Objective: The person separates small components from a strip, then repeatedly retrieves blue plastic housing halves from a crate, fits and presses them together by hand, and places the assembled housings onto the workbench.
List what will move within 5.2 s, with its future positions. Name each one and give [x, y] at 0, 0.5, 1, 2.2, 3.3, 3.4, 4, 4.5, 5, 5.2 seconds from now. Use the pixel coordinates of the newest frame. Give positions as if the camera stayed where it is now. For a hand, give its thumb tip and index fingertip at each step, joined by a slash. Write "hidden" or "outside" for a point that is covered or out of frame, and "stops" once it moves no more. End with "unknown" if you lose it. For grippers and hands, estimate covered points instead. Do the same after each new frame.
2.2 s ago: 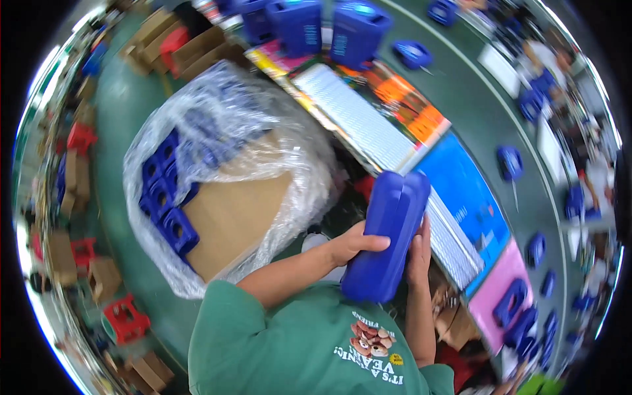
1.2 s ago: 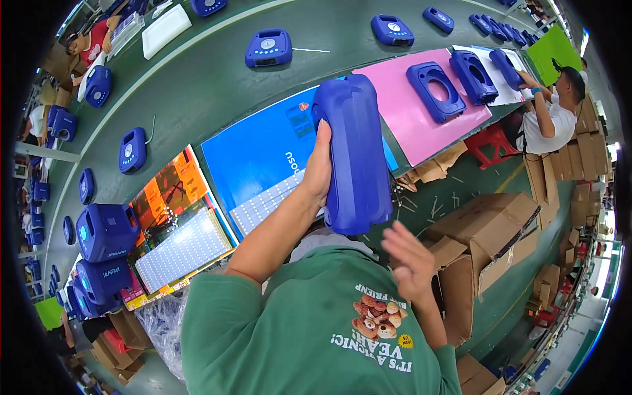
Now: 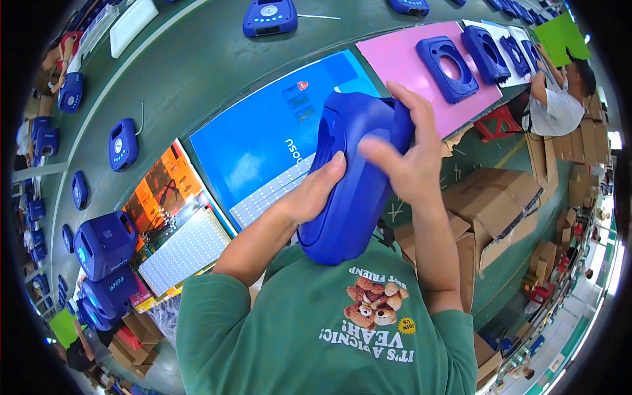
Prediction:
blue plastic speaker housing: [354, 176] [359, 156] [382, 158] [385, 158] [373, 177] [374, 175] [362, 185] [354, 184] [380, 162] [370, 163]
left hand: [339, 145]/[371, 144] [321, 113]/[364, 122] [368, 173]/[360, 120] [419, 225]/[410, 164] [283, 186]/[357, 182] [279, 182]/[356, 181] [263, 186]/[335, 194] [248, 183]/[323, 190] [350, 178]/[330, 112] [341, 169]/[330, 117]
right hand: [364, 142]/[404, 79] [380, 148]/[373, 138] [404, 165]/[410, 146] [435, 185]/[466, 134] [455, 151]/[425, 128] [453, 167]/[411, 140] [436, 216]/[393, 166] [436, 211]/[386, 169] [431, 125]/[477, 94] [451, 120]/[449, 101]

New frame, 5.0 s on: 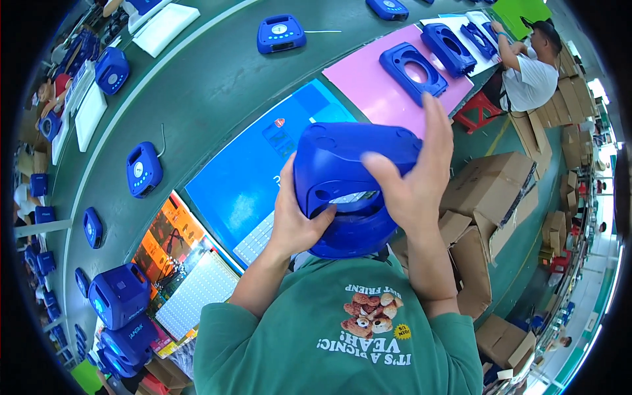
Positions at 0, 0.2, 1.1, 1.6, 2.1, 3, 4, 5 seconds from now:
blue plastic speaker housing: [354, 188] [330, 201] [271, 216] [261, 236] [307, 213] [292, 199] [239, 219] [479, 122]
left hand: [332, 205]/[303, 150] [324, 199]/[305, 153] [337, 186]/[358, 177] [353, 218]/[351, 179] [319, 189]/[343, 165] [330, 224]/[328, 175] [308, 172]/[338, 150] [343, 150]/[359, 134]
right hand: [389, 145]/[430, 102] [414, 131]/[411, 113] [379, 199]/[364, 185] [369, 223]/[374, 192] [413, 191]/[403, 166] [376, 194]/[416, 134] [352, 252]/[375, 151] [436, 96]/[403, 88]

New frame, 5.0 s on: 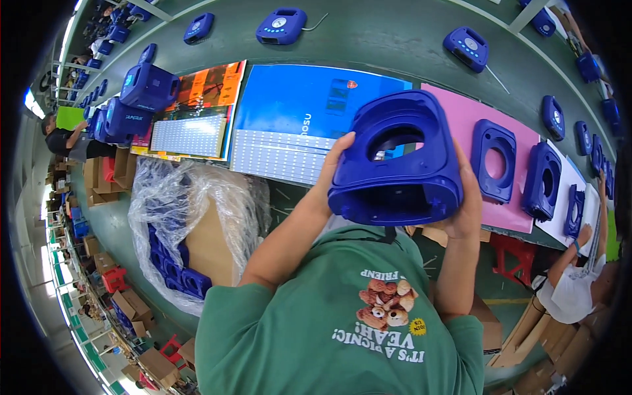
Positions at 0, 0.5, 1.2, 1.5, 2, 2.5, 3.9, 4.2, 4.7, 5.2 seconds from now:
blue plastic speaker housing: [397, 160] [397, 154] [440, 145] [464, 151] [475, 161] [522, 175] [539, 185] stops
blue plastic housing half: [493, 162] [493, 162] [493, 160] [509, 167] [563, 210] [556, 201] hidden hidden hidden hidden
blue plastic speaker housing: hidden hidden hidden hidden hidden hidden [192, 285] [192, 285] [196, 282] [194, 245]
left hand: [349, 131]/[380, 137] [365, 146]/[329, 120] [406, 137]/[402, 121] [435, 144]/[429, 126] [439, 159]/[429, 139] [490, 171]/[479, 150] [257, 226]/[260, 223] [231, 248]/[234, 249] [206, 273]/[206, 280] [203, 239]/[214, 236]
right hand: [462, 166]/[449, 139] [445, 166]/[416, 160] [469, 166]/[483, 153] [490, 175]/[506, 164] [552, 208]/[562, 202] [535, 249]/[543, 252] [337, 172]/[335, 162] [306, 208]/[309, 201] [295, 208]/[302, 204] [208, 239]/[217, 230]

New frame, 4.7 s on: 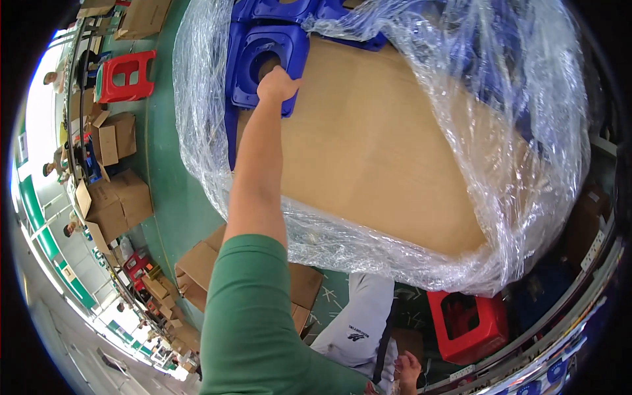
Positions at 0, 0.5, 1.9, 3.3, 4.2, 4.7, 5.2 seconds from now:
blue plastic speaker housing: [268, 67] [418, 254] outside outside outside outside outside
left hand: [298, 78]/[276, 70] [420, 241]/[415, 238] outside outside outside outside outside
right hand: [403, 355]/[404, 350] [418, 275]/[425, 250] outside outside outside outside outside

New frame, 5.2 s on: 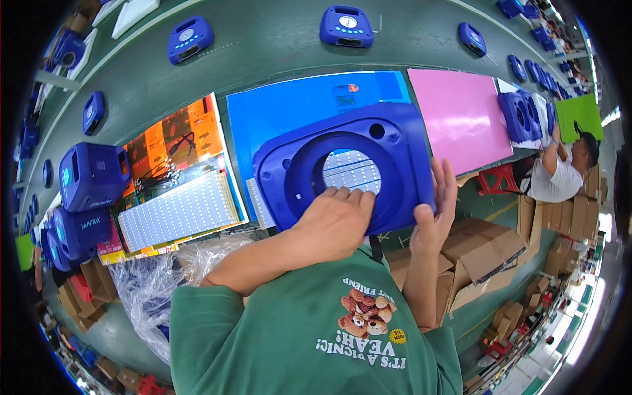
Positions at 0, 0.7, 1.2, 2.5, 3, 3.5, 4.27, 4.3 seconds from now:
blue plastic speaker housing: [346, 170] [346, 204] [334, 205] [343, 138] [346, 165] [354, 171] [345, 166] [345, 166]
left hand: [362, 232]/[362, 200] [328, 266]/[348, 235] [320, 268]/[336, 239] [389, 194]/[362, 158] [384, 224]/[367, 193] [387, 238]/[371, 198] [382, 236]/[362, 198] [382, 235]/[362, 198]
right hand: [420, 208]/[440, 161] [416, 183]/[415, 156] [427, 144]/[403, 147] [414, 156]/[417, 116] [387, 157]/[415, 118] [414, 176]/[413, 125] [403, 182]/[401, 119] [402, 183]/[400, 119]

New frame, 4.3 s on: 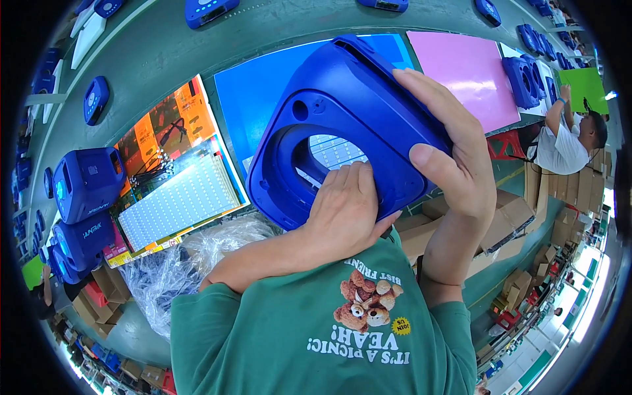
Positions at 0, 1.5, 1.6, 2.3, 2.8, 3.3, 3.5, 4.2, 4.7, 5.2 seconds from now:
blue plastic speaker housing: [347, 136] [356, 165] [355, 165] [368, 155] [359, 161] [337, 159] [349, 161] [360, 198] [357, 193] [358, 190]
left hand: [393, 211]/[368, 171] [245, 169]/[328, 168] [243, 169]/[331, 161] [347, 170]/[330, 115] [344, 141]/[345, 120] [364, 159]/[365, 132] [377, 149]/[378, 122] [359, 164]/[359, 131] [350, 160]/[349, 134] [350, 162]/[347, 134]
right hand: [415, 153]/[408, 79] [450, 163]/[418, 112] [441, 170]/[421, 108] [371, 166]/[441, 79] [390, 210]/[425, 126] [395, 187]/[430, 132] [403, 205]/[441, 134] [396, 236]/[418, 111] [411, 187]/[408, 93] [420, 176]/[419, 92]

